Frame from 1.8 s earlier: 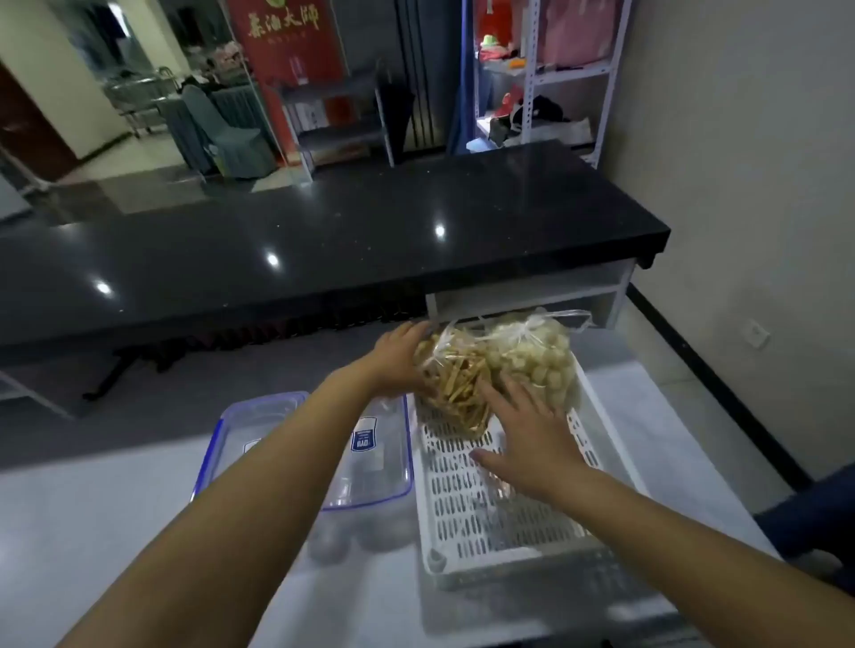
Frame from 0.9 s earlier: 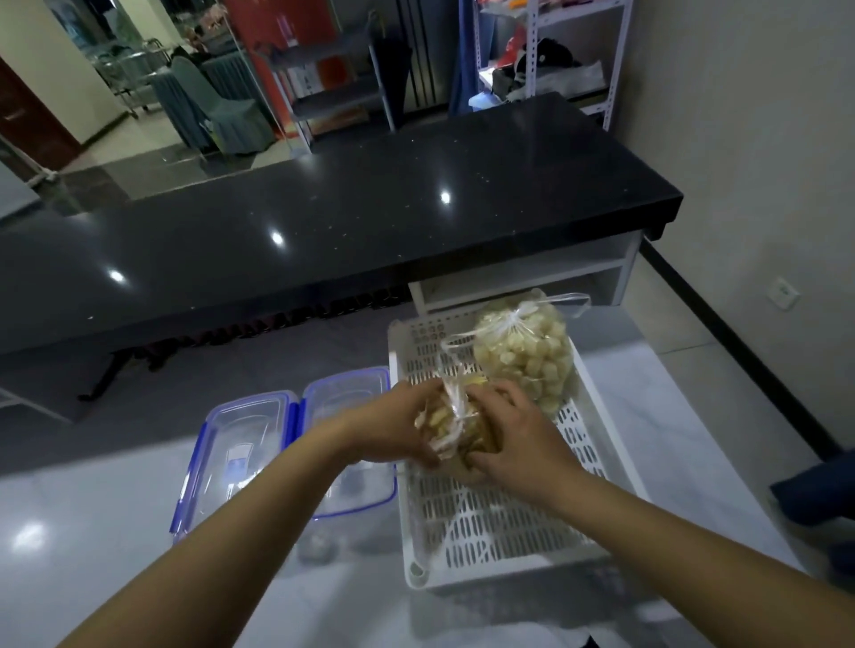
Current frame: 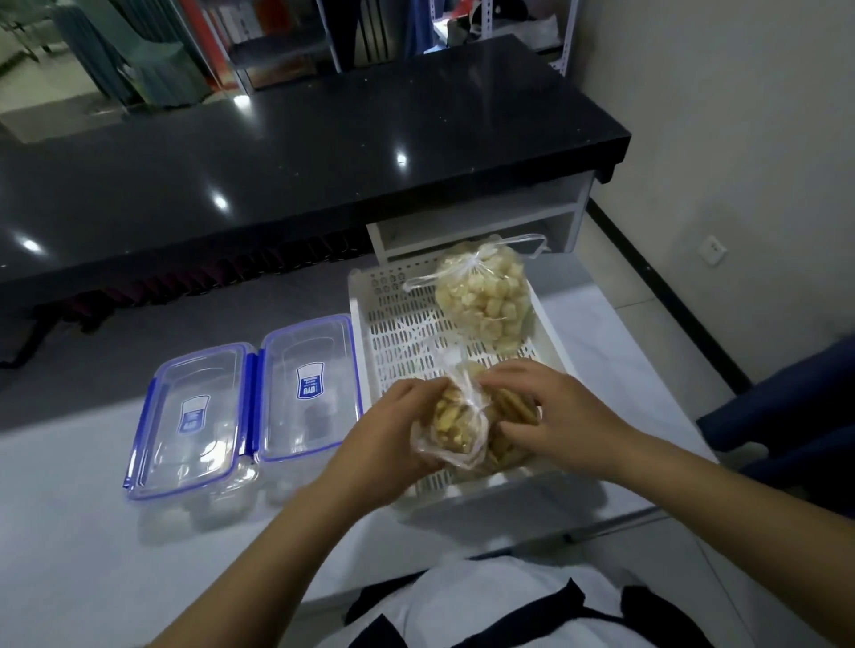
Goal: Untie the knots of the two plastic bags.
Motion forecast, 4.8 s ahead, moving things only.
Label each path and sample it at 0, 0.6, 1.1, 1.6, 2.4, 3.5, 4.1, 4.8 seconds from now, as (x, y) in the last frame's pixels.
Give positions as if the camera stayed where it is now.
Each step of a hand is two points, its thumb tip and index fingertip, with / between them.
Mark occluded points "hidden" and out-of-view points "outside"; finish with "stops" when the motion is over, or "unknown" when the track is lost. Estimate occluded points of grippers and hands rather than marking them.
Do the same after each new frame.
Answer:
left hand: (458, 463)/(452, 380) (447, 447)/(445, 366) (472, 426)/(470, 408) (448, 402)/(443, 403) (461, 407)/(467, 394) (370, 353)/(395, 349) (326, 331)/(407, 289) (357, 385)/(409, 325)
right hand: (500, 425)/(472, 378) (530, 422)/(499, 376) (498, 422)/(486, 404) (520, 400)/(520, 400) (493, 404)/(500, 401) (587, 291)/(576, 299) (620, 265)/(563, 236) (646, 245)/(556, 281)

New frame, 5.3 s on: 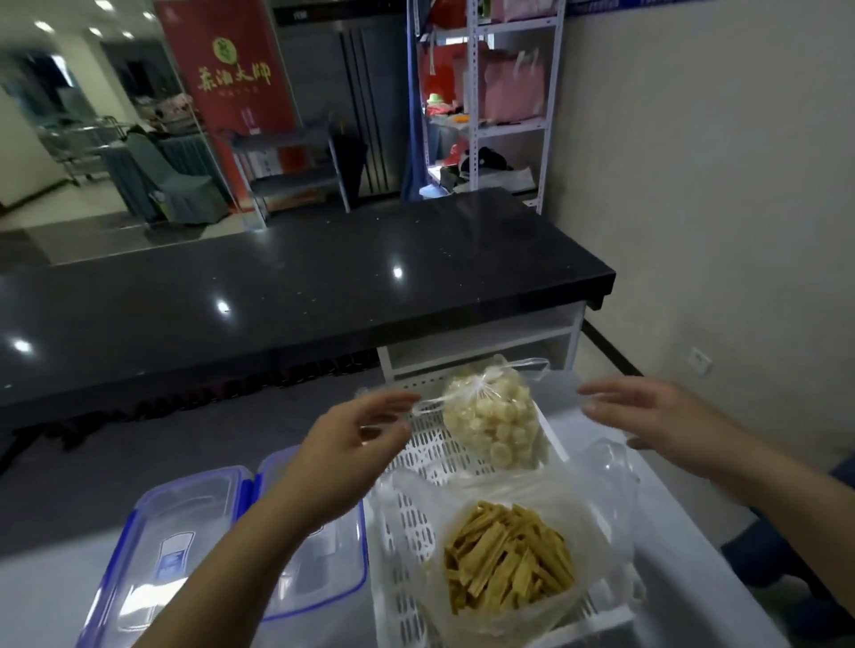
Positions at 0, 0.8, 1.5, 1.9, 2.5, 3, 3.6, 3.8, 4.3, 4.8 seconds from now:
plastic bag of pale round food pieces: (490, 413) (489, 416) (467, 432) (454, 438) (446, 437) (451, 428) (458, 426) (464, 397) (460, 413) (460, 413)
left hand: (411, 425)/(426, 396) (474, 384)/(480, 373) (431, 405)/(431, 386) (440, 388)/(441, 382) (404, 386)/(407, 384) (421, 331)/(400, 323) (362, 296)/(371, 286) (336, 245)/(363, 245) (373, 283)/(390, 294) (242, 497)/(205, 447)
right hand: (576, 406)/(566, 386) (487, 396)/(481, 392) (495, 395)/(489, 382) (463, 396)/(470, 399) (539, 356)/(530, 367) (507, 312)/(489, 306) (538, 255)/(499, 262) (550, 195)/(502, 215) (528, 241)/(507, 263) outside/(141, 519)

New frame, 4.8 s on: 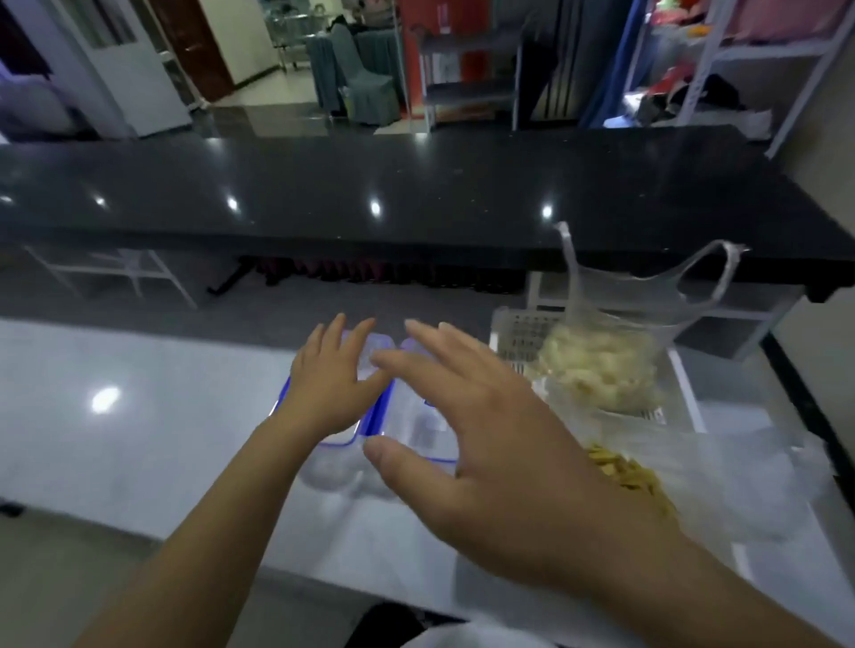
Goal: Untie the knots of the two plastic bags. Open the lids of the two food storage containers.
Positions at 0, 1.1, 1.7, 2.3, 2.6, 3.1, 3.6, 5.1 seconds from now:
clear container with blue latches: (331, 441) (194, 441) (231, 454) (279, 475) (292, 470) stops
clear blue-rimmed lid with label: (334, 401) (204, 424) (222, 436) (256, 457) (263, 458) (251, 456) (249, 446) (26, 394)
left hand: (394, 359)/(373, 312) (220, 495)/(224, 428) (172, 444)/(189, 423) (190, 466)/(210, 439) (184, 454)/(198, 428) (190, 539)/(208, 426) (206, 529)/(217, 430) outside
right hand: (367, 431)/(371, 330) (232, 447)/(261, 408) (253, 462)/(272, 437) (296, 493)/(305, 463) (300, 495)/(327, 465) (231, 550)/(283, 445) (222, 526)/(275, 432) outside/(40, 391)

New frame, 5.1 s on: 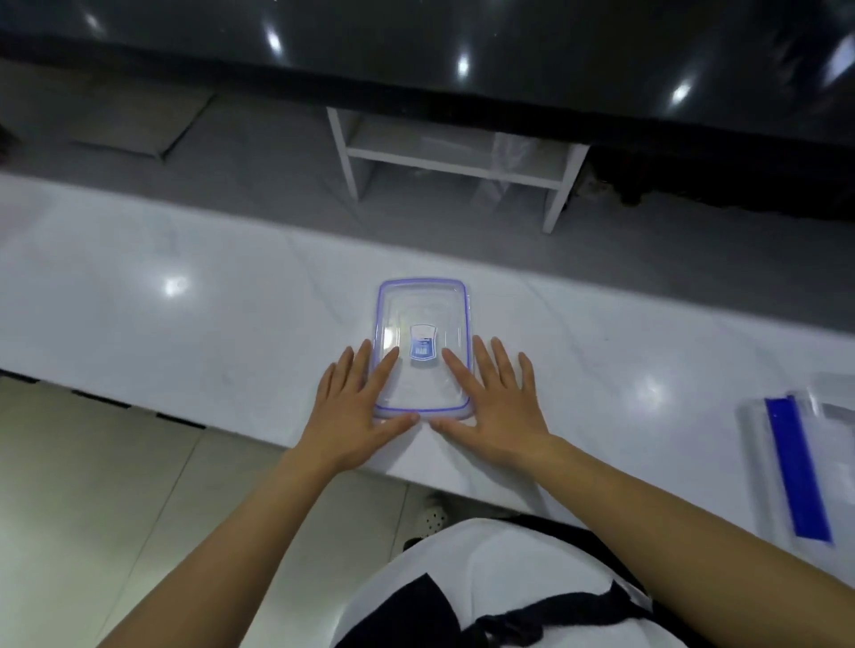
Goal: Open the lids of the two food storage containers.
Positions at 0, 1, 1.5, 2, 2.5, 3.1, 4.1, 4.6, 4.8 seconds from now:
clear container with blue latches: (826, 468) (826, 468) (828, 461) (696, 364) (684, 356) stops
clear blue-rimmed lid with label: outside outside outside outside outside outside outside outside (782, 423)
left hand: (415, 411)/(390, 344) outside outside (832, 452)/(814, 385) outside outside outside outside (761, 568)/(757, 433)
right hand: (432, 416)/(450, 346) outside outside outside outside outside outside outside outside

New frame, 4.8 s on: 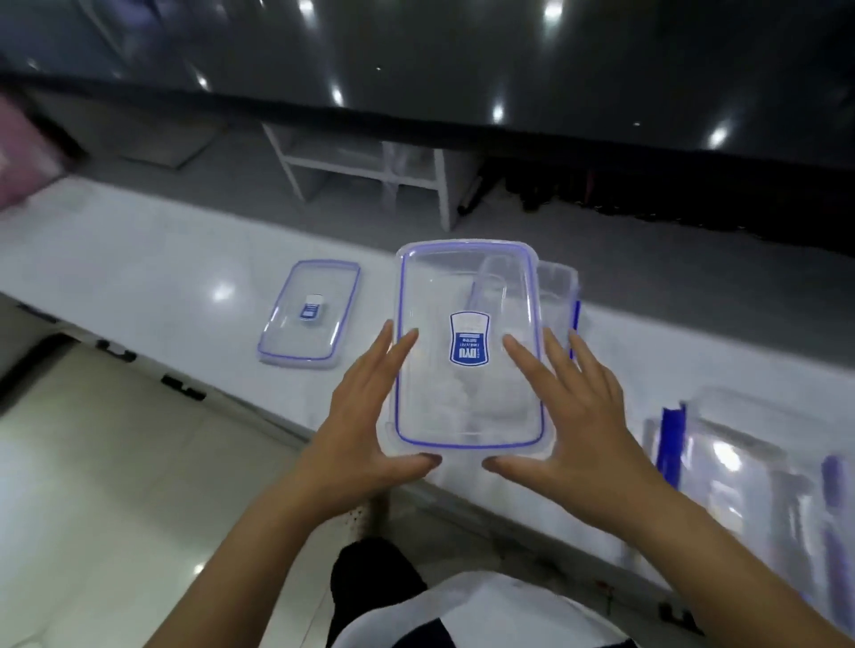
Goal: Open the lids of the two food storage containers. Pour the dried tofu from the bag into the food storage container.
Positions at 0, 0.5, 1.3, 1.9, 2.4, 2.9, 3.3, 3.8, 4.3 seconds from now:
clear container with blue latches: (755, 494) (755, 494) (755, 494) (755, 494) (755, 494) (752, 395) (742, 394) stops
clear blue-rimmed lid with label: (469, 342) (279, 293) (303, 304) (302, 303) (302, 303) (302, 303) (302, 303) hidden hidden
left hand: (435, 459)/(410, 332) (252, 360)/(248, 277) (265, 361)/(267, 293) (381, 394)/(410, 310) (549, 387)/(536, 311) (570, 370)/(520, 298) (588, 364)/(539, 297) outside outside
right hand: (475, 458)/(508, 330) (265, 357)/(294, 283) (293, 363)/(322, 298) (467, 461)/(562, 427) (656, 513)/(808, 498) (689, 421)/(814, 397) (696, 423)/(816, 397) outside unknown

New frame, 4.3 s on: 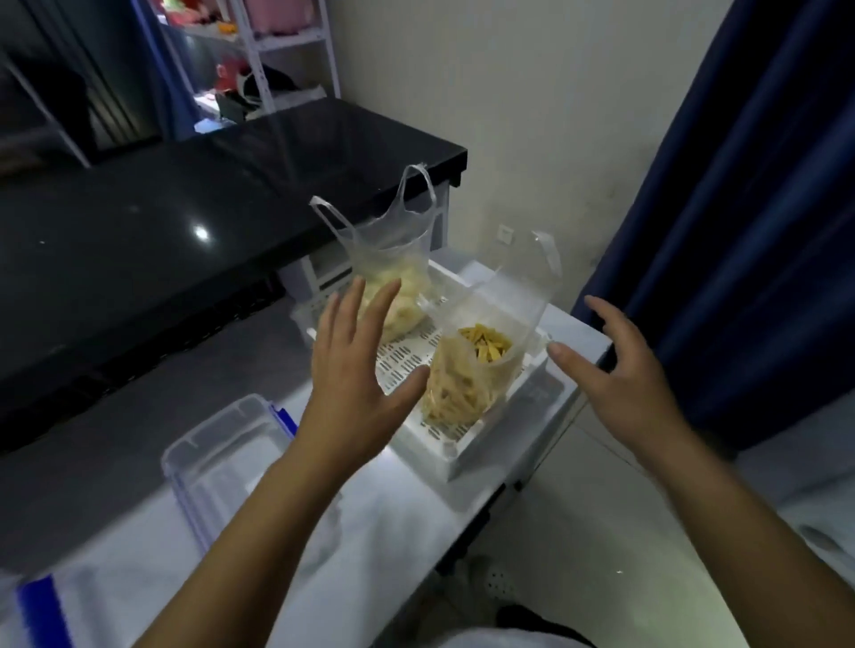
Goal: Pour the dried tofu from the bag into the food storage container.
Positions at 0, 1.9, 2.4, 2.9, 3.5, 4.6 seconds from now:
plastic bag of dried tofu sticks: (474, 367) (483, 349) (500, 302) (425, 366) (360, 405) (352, 463)
left hand: (432, 364)/(399, 276) (498, 229)/(487, 252) (588, 125)/(552, 133) (444, 160)/(440, 166) (110, 322)/(135, 302) (150, 414)/(151, 405)
right hand: (552, 340)/(579, 296) (567, 292)/(555, 283) unknown

